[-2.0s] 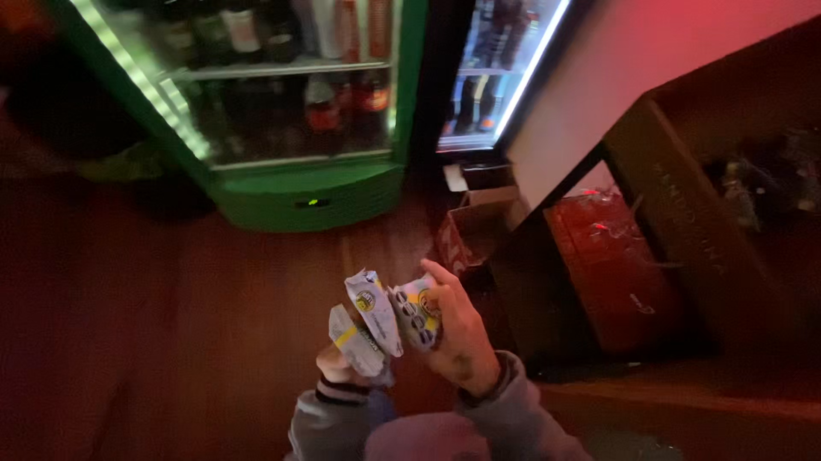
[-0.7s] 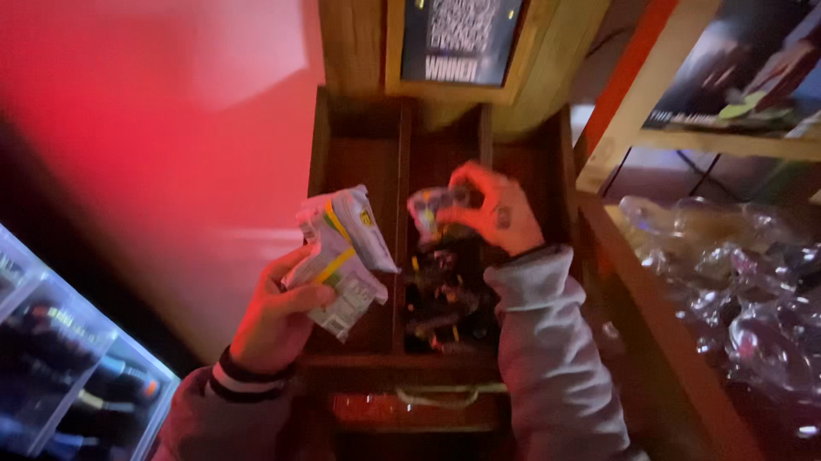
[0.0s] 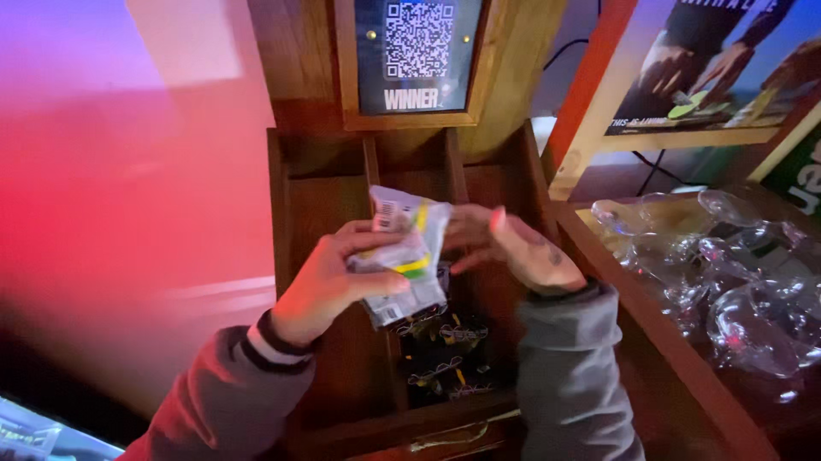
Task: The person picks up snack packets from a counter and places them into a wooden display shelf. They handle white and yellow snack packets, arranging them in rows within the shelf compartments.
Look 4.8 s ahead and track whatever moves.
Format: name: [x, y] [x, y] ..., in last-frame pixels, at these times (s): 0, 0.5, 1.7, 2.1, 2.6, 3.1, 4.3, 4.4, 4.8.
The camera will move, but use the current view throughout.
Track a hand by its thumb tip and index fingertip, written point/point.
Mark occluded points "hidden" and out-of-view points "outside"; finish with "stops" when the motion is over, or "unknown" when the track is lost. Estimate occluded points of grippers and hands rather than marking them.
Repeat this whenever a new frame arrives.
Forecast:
white and yellow snack packet: [413, 220] [437, 220] [460, 207] [438, 245] [435, 252] stops
white and yellow snack packet: [400, 279] [363, 204] [379, 280] [379, 206] [437, 193] [444, 203] [422, 219] stops
left hand: [411, 287]/[406, 238] [378, 205]/[369, 168] [385, 278]/[404, 213] [386, 204]/[380, 163] [447, 200]/[445, 151] [430, 206]/[435, 199] [407, 230]/[399, 211] [405, 233]/[408, 203] [394, 235]/[392, 220]
right hand: [491, 210]/[435, 217] [453, 230]/[453, 188] [471, 216]/[478, 169] [447, 260]/[455, 234] [448, 214]/[452, 177] [460, 191]/[453, 155] [433, 227]/[426, 193] [421, 219]/[420, 201] [446, 258]/[463, 240]

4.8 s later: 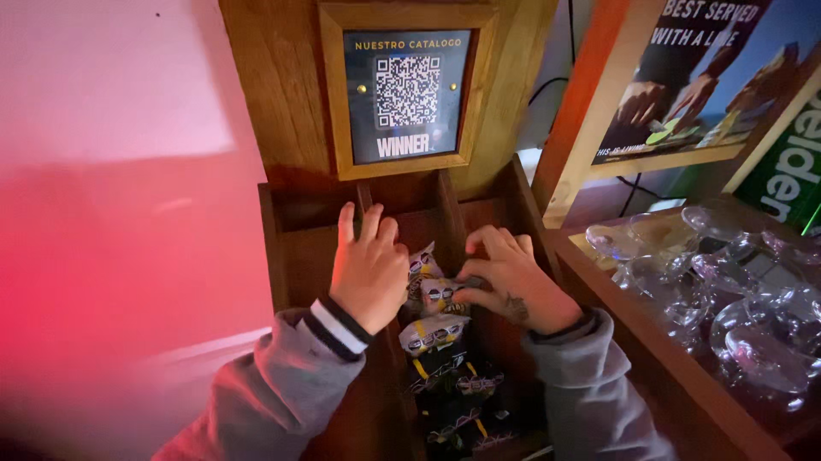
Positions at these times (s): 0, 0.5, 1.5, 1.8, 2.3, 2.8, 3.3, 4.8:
left hand: [398, 279]/[394, 263] [414, 289]/[396, 258] [445, 397]/[437, 345] [435, 447]/[437, 375] outside outside outside outside
right hand: [453, 299]/[468, 278] [462, 300]/[469, 277] [498, 322]/[483, 300] [515, 343]/[503, 325] outside outside outside outside

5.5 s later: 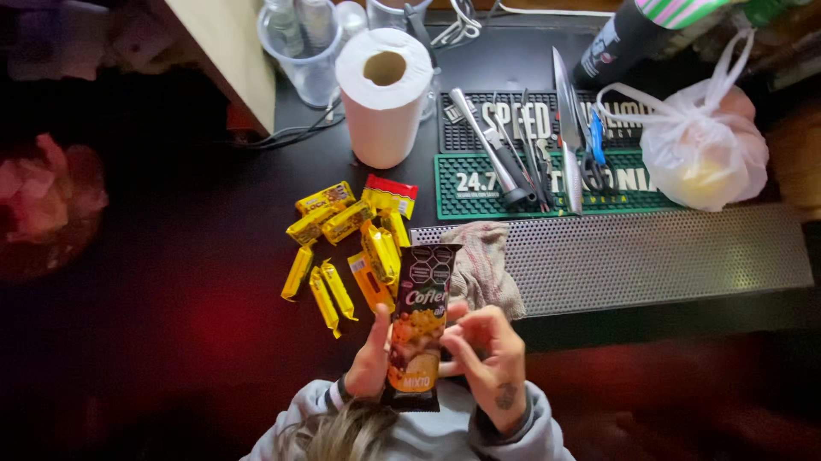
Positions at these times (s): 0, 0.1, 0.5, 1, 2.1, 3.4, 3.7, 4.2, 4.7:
dark Cofler chocolate bar: [419, 327] [426, 321] [422, 293] [417, 285] [425, 307] [407, 325] [417, 337] [635, 407] outside
beige cleaning cloth: [482, 266] [482, 266] [482, 266] [472, 286] [448, 245] [462, 261] [478, 263] [478, 263] hidden
left hand: [382, 307]/[455, 304] [397, 302]/[457, 307] [402, 279]/[431, 281] [403, 275]/[426, 278] [437, 297]/[448, 262] [386, 300]/[420, 315] [388, 307]/[434, 328] [561, 440]/[561, 421] outside
right hand: [448, 337]/[461, 333] [491, 309]/[496, 314] [514, 286]/[521, 276] [491, 322]/[491, 310] [451, 260]/[446, 234] [481, 252]/[464, 237] [478, 319]/[470, 301] [642, 410]/[636, 424] outside

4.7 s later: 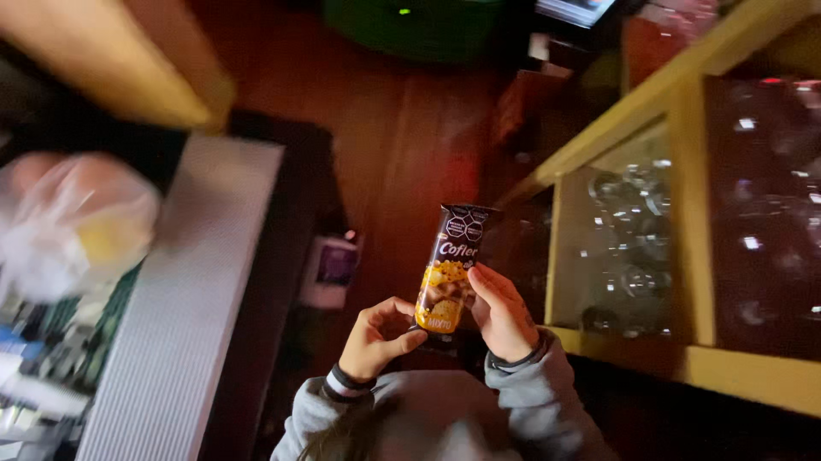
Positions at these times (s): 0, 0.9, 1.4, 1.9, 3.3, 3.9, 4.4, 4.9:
dark Cofler chocolate bar: [450, 271] [628, 22] outside outside outside outside stops
left hand: [424, 335]/[420, 321] [610, 33]/[619, 29] outside outside outside outside outside outside
right hand: [468, 294]/[473, 272] [585, 105]/[595, 97] unknown

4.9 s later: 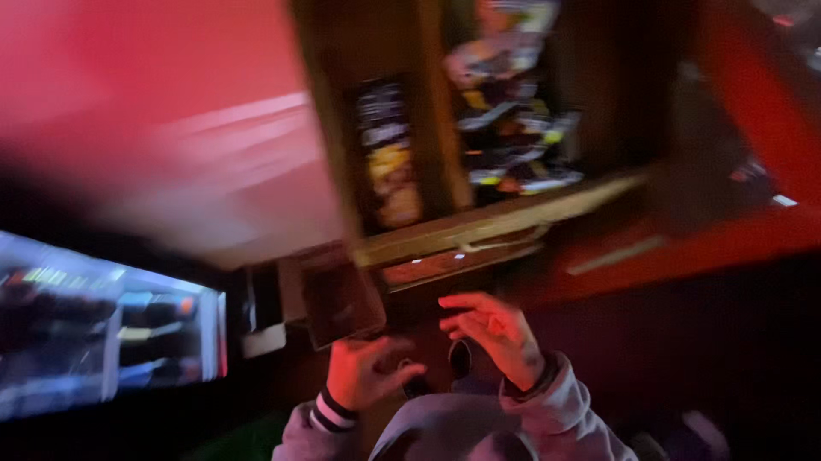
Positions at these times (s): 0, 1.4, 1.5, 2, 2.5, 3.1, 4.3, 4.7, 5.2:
left hand: [413, 361]/[412, 343] outside outside outside outside outside outside outside outside
right hand: [465, 317]/[450, 305] outside outside outside outside outside outside outside outside

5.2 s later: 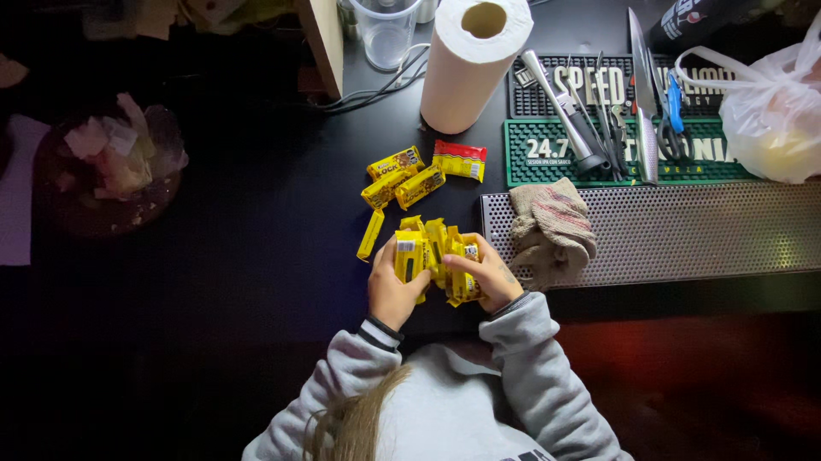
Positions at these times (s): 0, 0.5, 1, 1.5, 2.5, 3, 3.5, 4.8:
bunch of yellow chocolate bars: [410, 255] [399, 267] [641, 302] outside outside outside outside outside
bunch of yellow chocolate bars: [460, 266] [476, 272] [717, 375] outside outside outside outside outside
left hand: [427, 273]/[401, 233] [420, 272]/[402, 248] [634, 312]/[653, 302] outside outside outside outside outside
right hand: [438, 259]/[447, 243] [459, 271]/[462, 242] [738, 383]/[675, 305] outside outside outside outside outside

